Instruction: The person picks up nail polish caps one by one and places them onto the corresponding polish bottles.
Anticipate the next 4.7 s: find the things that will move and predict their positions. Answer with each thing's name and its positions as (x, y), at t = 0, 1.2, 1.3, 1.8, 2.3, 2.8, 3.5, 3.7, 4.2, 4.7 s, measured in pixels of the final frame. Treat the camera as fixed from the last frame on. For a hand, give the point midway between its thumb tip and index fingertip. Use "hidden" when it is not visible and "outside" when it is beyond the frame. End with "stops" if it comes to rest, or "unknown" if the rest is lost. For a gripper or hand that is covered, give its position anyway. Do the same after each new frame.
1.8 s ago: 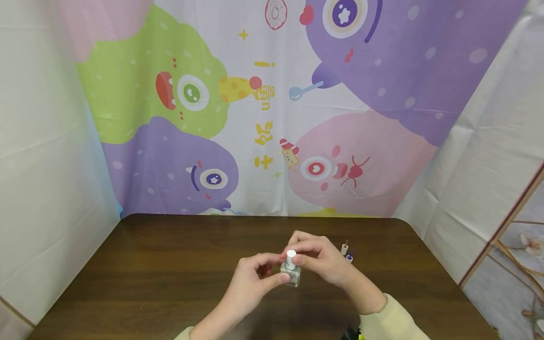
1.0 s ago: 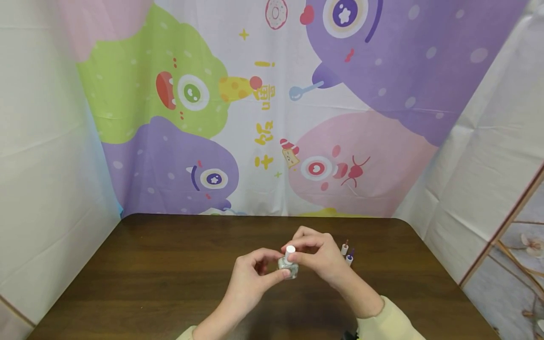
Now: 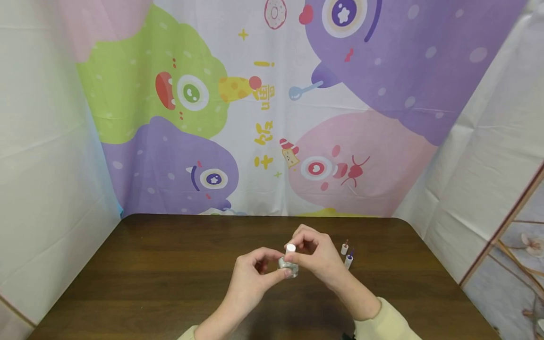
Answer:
clear nail polish bottle: (289, 268) (289, 272) (289, 271) (287, 269) (287, 269) (273, 256) (245, 235) (240, 231) (227, 223) (218, 219)
white cap of clear polish: (291, 252) (290, 257) (289, 256) (287, 255) (288, 254) (275, 245) (245, 225) (239, 222) (223, 215) (215, 212)
left hand: (285, 260) (285, 262) (284, 261) (282, 260) (282, 260) (271, 250) (243, 230) (237, 226) (225, 219) (217, 215)
right hand: (282, 249) (282, 255) (282, 254) (279, 252) (281, 250) (303, 230) (339, 219) (345, 219) (353, 223) (358, 228)

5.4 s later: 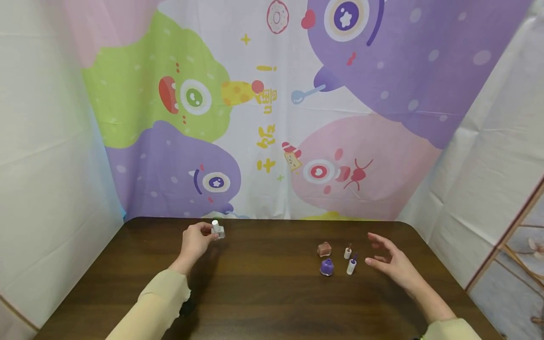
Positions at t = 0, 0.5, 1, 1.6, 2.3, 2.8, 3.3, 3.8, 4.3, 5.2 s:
clear nail polish bottle: (218, 232) (221, 242) stops
white cap of clear polish: (215, 225) (221, 233) stops
left hand: (216, 228) (219, 237) (219, 239) (216, 239) (240, 242) (282, 252) (305, 255) (316, 252) (319, 254) (321, 259)
right hand: (359, 242) (358, 249) (350, 253) (345, 259) (342, 261) stops

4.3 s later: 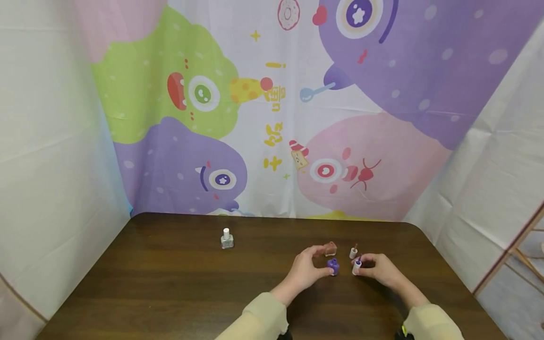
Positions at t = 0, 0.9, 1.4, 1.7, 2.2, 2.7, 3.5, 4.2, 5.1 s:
purple nail polish bottle: (333, 267) (333, 268) (333, 268) (333, 267) (329, 266) (324, 267) (310, 262) (299, 248) (280, 246)
white cap with purple brush: (357, 267) (357, 268) (356, 267) (357, 268) (358, 268) (361, 263) (363, 254) (364, 244) (358, 230)
left hand: (325, 254) (326, 259) (326, 261) (326, 261) (323, 261) (318, 263) (307, 257) (295, 245) (277, 244)
right hand: (347, 263) (347, 262) (347, 263) (347, 263) (348, 262) (352, 258) (355, 250) (357, 241) (351, 225)

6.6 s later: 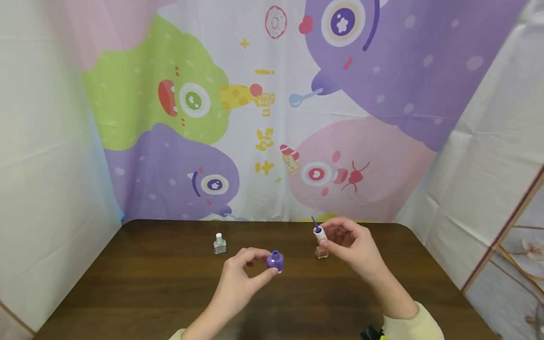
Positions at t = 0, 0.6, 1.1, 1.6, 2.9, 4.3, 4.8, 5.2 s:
purple nail polish bottle: (275, 263) (277, 268) (277, 271) (274, 271) (272, 273) (276, 278) stops
white cap with purple brush: (320, 236) (312, 246) (311, 253) (312, 252) (309, 256) (302, 263) (299, 265) (298, 264)
left hand: (273, 259) (276, 264) (275, 267) (272, 268) (272, 269) (276, 273) stops
right hand: (317, 234) (310, 244) (306, 248) (305, 249) (303, 253) (295, 259) (292, 261) (291, 260)

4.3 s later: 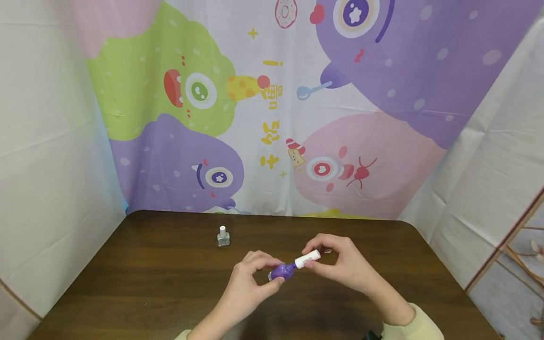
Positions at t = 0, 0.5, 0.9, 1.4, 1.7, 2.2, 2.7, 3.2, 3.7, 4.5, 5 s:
purple nail polish bottle: (281, 273) (283, 273) (284, 273) (290, 273) stops
white cap with purple brush: (308, 259) (304, 261) (303, 260) (302, 257) (302, 255) (300, 253) (299, 251) (297, 253) (297, 257) (300, 255) (300, 252)
left hand: (281, 268) (283, 269) (284, 268) (289, 268) (290, 266) (291, 266) (290, 263) (290, 265) (289, 268) (293, 266) (292, 264)
right hand: (301, 255) (298, 257) (296, 256) (296, 253) (295, 252) (295, 251) (296, 249) (290, 248) (292, 245) stops

